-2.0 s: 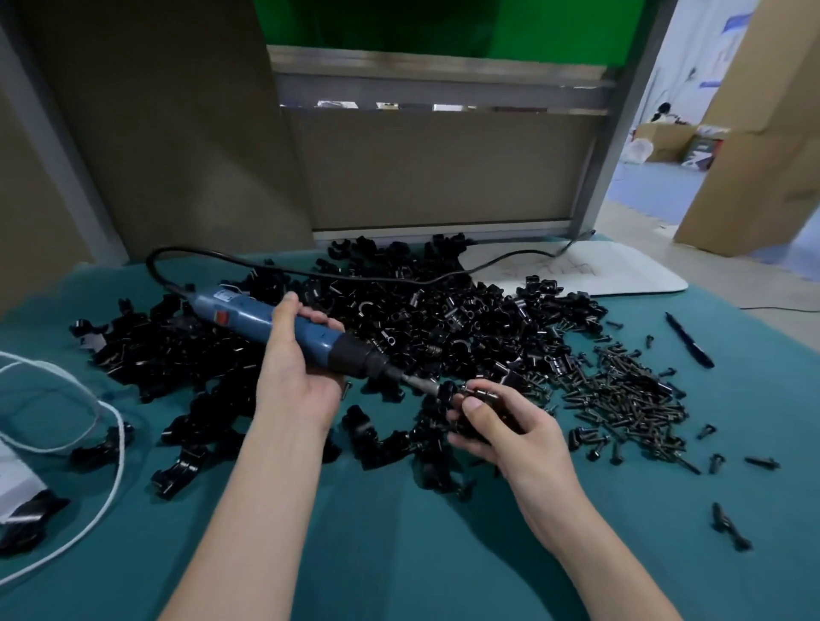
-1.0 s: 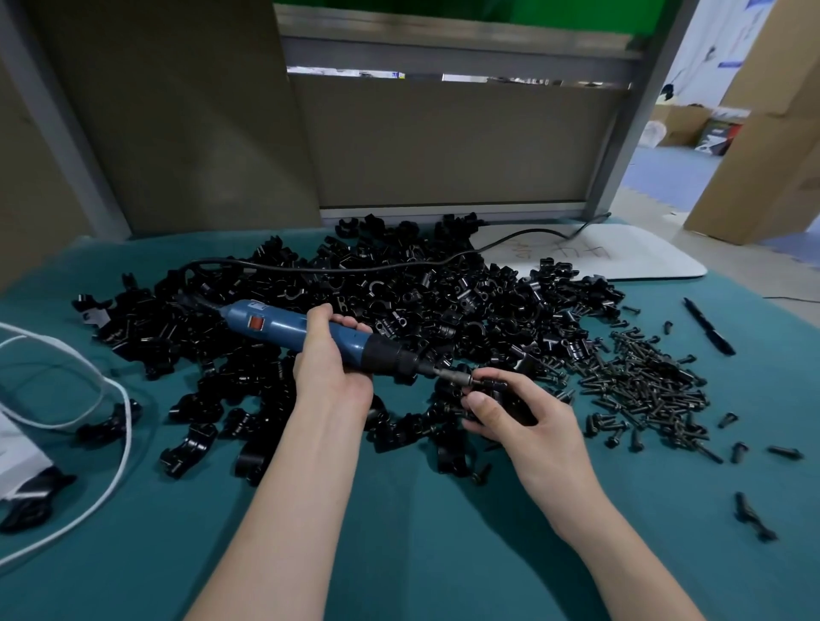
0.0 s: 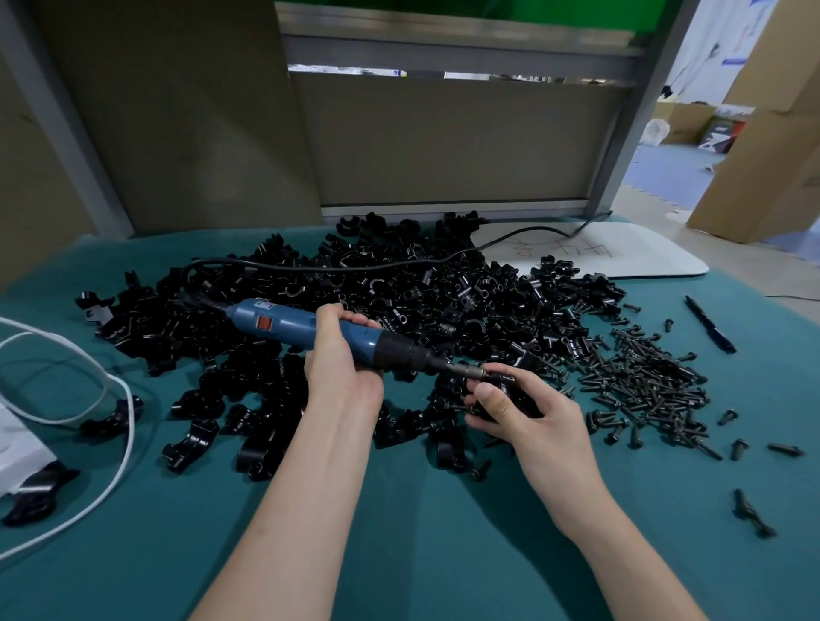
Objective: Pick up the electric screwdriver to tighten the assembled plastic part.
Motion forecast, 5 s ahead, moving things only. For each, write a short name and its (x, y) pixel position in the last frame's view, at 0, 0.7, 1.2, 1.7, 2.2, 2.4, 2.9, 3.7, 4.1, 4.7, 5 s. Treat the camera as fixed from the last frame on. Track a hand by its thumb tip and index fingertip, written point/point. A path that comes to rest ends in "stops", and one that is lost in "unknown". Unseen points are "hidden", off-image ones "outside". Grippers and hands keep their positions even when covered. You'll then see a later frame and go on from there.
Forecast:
blue electric screwdriver: (341, 338) (342, 336) (346, 338) (334, 348) (327, 332) (335, 312) (343, 318) (346, 320) (347, 320) (352, 317) (345, 343)
assembled black plastic clamp: (510, 394) (509, 394) (511, 392) (492, 406) (504, 393) (500, 400) (505, 399) (504, 399) (504, 400) (515, 397) (512, 392)
left hand: (354, 304)/(348, 318) (358, 302)/(351, 313) (362, 306)/(351, 316) (345, 311)/(339, 321) (335, 296)/(324, 304) (350, 279)/(343, 293) (360, 289)/(355, 302) (364, 290)/(362, 305) (364, 289)/(362, 303) (371, 288)/(366, 301) (357, 312)/(348, 320)
right hand: (482, 385)/(478, 366) (480, 389)/(478, 367) (478, 394)/(484, 363) (456, 415)/(455, 376) (510, 374)/(492, 360) (502, 378)/(485, 365) (509, 375)/(490, 363) (507, 377)/(490, 368) (506, 376)/(490, 368) (512, 371)/(496, 364) (486, 377)/(489, 361)

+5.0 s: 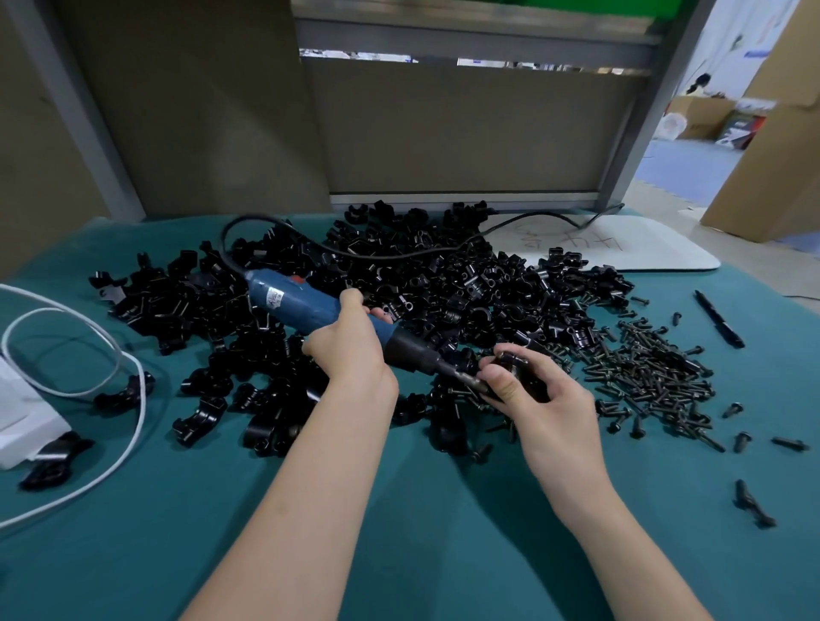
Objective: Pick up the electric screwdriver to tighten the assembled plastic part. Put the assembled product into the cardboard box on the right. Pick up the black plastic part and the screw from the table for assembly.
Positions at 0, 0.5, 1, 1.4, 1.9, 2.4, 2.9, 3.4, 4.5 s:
blue electric screwdriver: (351, 327) (348, 332) (312, 321) (326, 325) stops
assembled black plastic clamp: (515, 376) (503, 380) (518, 392) (519, 399) (678, 517) outside hidden hidden hidden
left hand: (364, 296)/(354, 304) (327, 298)/(334, 308) (300, 290)/(296, 300) (451, 290)/(467, 279) (705, 523)/(690, 494) outside (524, 459)/(497, 396) (520, 383)/(492, 341) (505, 362)/(507, 349)
right hand: (490, 362)/(493, 346) (479, 367)/(484, 351) (493, 379)/(497, 363) (538, 365)/(515, 356) (694, 491)/(670, 476) outside (547, 422)/(568, 375) (528, 337)/(517, 329) (545, 288)/(559, 263)

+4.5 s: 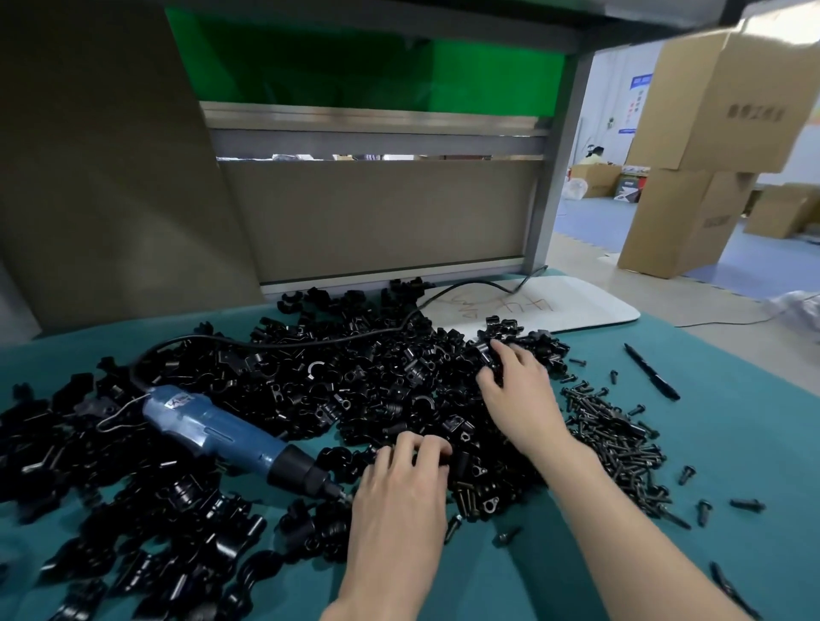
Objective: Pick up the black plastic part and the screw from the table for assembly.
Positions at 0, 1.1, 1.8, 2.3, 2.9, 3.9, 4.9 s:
black plastic clamp half: hidden (431, 446) (168, 446) (181, 445) (145, 437) (287, 468) (204, 457)
left hand: (452, 462)/(452, 445) (441, 447)/(444, 426) (193, 432)/(201, 426) (198, 426)/(207, 434) (154, 420)/(175, 421) (300, 472)/(316, 433) (234, 456)/(247, 425)
right hand: (484, 367)/(494, 338) (460, 377)/(451, 371) (380, 390)/(375, 364) (255, 302)/(273, 275) (255, 311)/(270, 304) (335, 412)/(332, 397) (289, 397)/(302, 405)

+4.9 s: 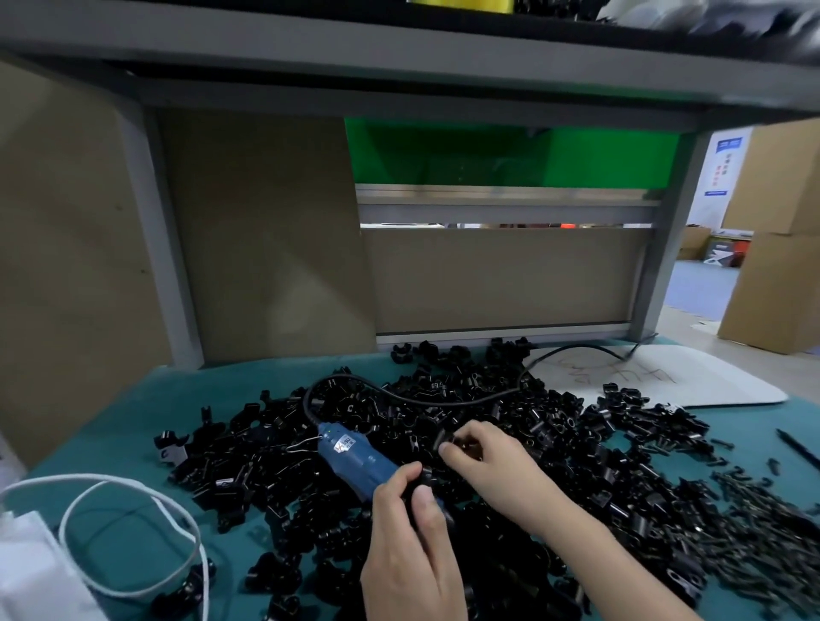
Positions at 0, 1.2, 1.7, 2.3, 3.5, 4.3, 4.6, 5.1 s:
black plastic clamp half: (410, 493) (394, 481) (530, 523) (552, 535) (648, 515) (745, 515) (744, 515) (709, 512)
black plastic clamp half with mount: hidden (440, 394) (592, 534) (583, 544) (679, 538) (776, 545) (777, 546) (738, 535)
left hand: (439, 496)/(442, 468) (404, 481)/(408, 451) (550, 538)/(531, 488) (574, 559)/(548, 519) (561, 553)/(565, 523) outside/(595, 590) outside/(617, 593) (635, 584)/(617, 575)
right hand: (437, 446)/(448, 455) (448, 403)/(440, 414) (594, 573)/(570, 503) (576, 536)/(554, 501) (673, 508)/(642, 479) (766, 506)/(764, 493) (763, 506)/(768, 496) (726, 504)/(720, 484)

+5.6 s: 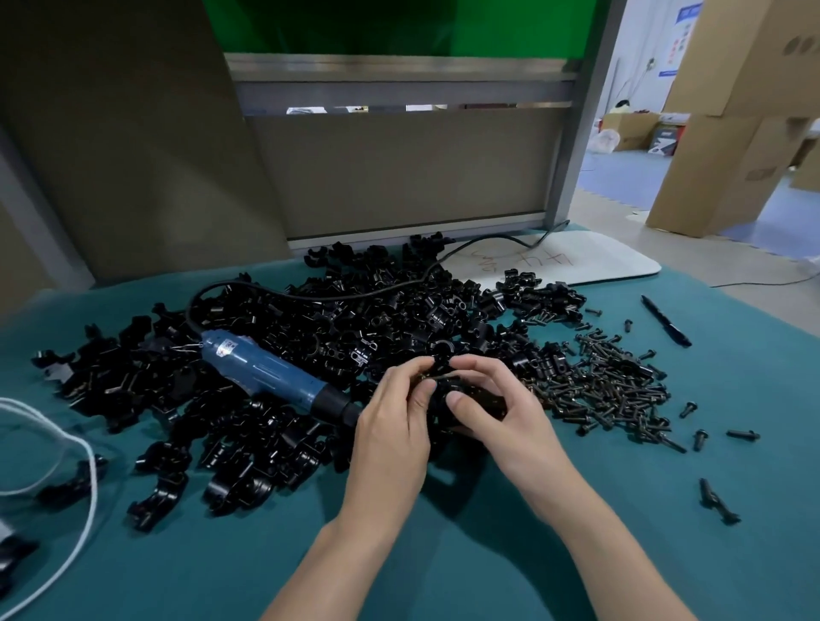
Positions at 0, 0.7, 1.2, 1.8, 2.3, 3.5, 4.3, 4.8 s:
black plastic clamp half: (448, 394) (450, 400) (451, 399) (451, 401) (453, 400) (460, 398) (668, 411) (660, 411)
black plastic clamp half with mount: (479, 401) (479, 403) (483, 400) (483, 402) (484, 402) (490, 404) (687, 437) (679, 436)
dark metal screw: (428, 376) (438, 384) (437, 380) (443, 383) (442, 383) (448, 383) hidden hidden
left hand: (424, 382)/(434, 362) (432, 378)/(440, 382) (422, 372)/(433, 379) (432, 381)/(437, 383) (432, 385)/(435, 374) (435, 386)/(443, 378) (559, 395)/(557, 379) (592, 399)/(589, 387)
right hand: (450, 394)/(449, 361) (448, 394)/(452, 356) (455, 391)/(460, 351) (454, 393)/(458, 354) (454, 394)/(457, 351) (458, 394)/(459, 353) (692, 403)/(691, 397) (675, 400)/(678, 394)

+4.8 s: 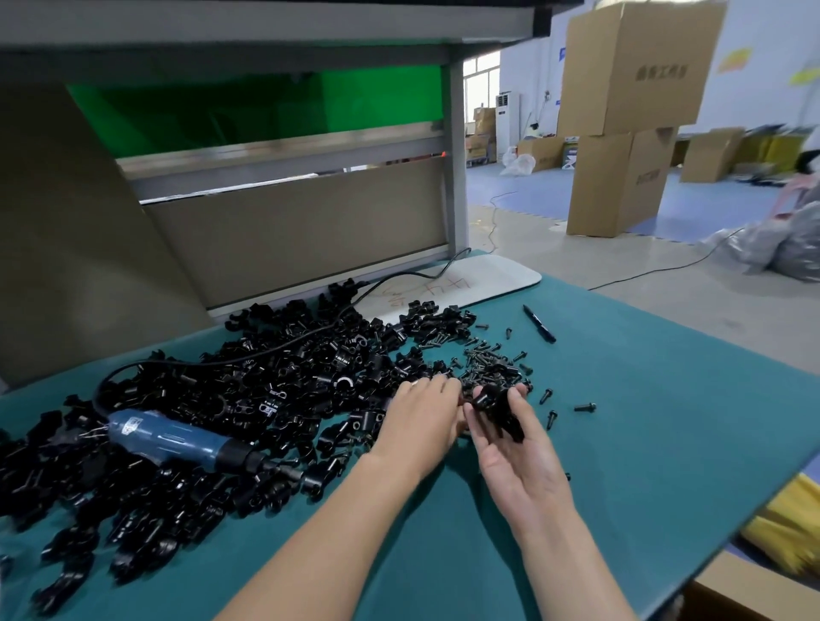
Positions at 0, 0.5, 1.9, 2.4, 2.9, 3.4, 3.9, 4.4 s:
black plastic clamp half: (492, 402) (346, 445) (344, 457) (346, 459) (342, 460) (344, 459) (343, 462) (351, 454)
black plastic clamp half with mount: (507, 419) (365, 450) (357, 463) (358, 464) (354, 465) (355, 464) (355, 467) (364, 461)
dark metal screw: hidden (310, 449) (333, 471) (337, 475) (336, 480) (339, 480) (338, 480) (334, 471)
left hand: (460, 403)/(457, 393) (309, 455)/(310, 436) (330, 462)/(329, 467) (333, 465)/(333, 485) (336, 469)/(331, 483) (336, 470)/(336, 477) (334, 468)/(329, 492) (180, 426)/(139, 443)
right hand: (501, 391)/(503, 385) (348, 433)/(362, 427) (340, 448)/(354, 443) (340, 452)/(354, 445) (337, 453)/(350, 446) (338, 456)/(351, 448) (337, 455)/(348, 449) (348, 446)/(349, 431)

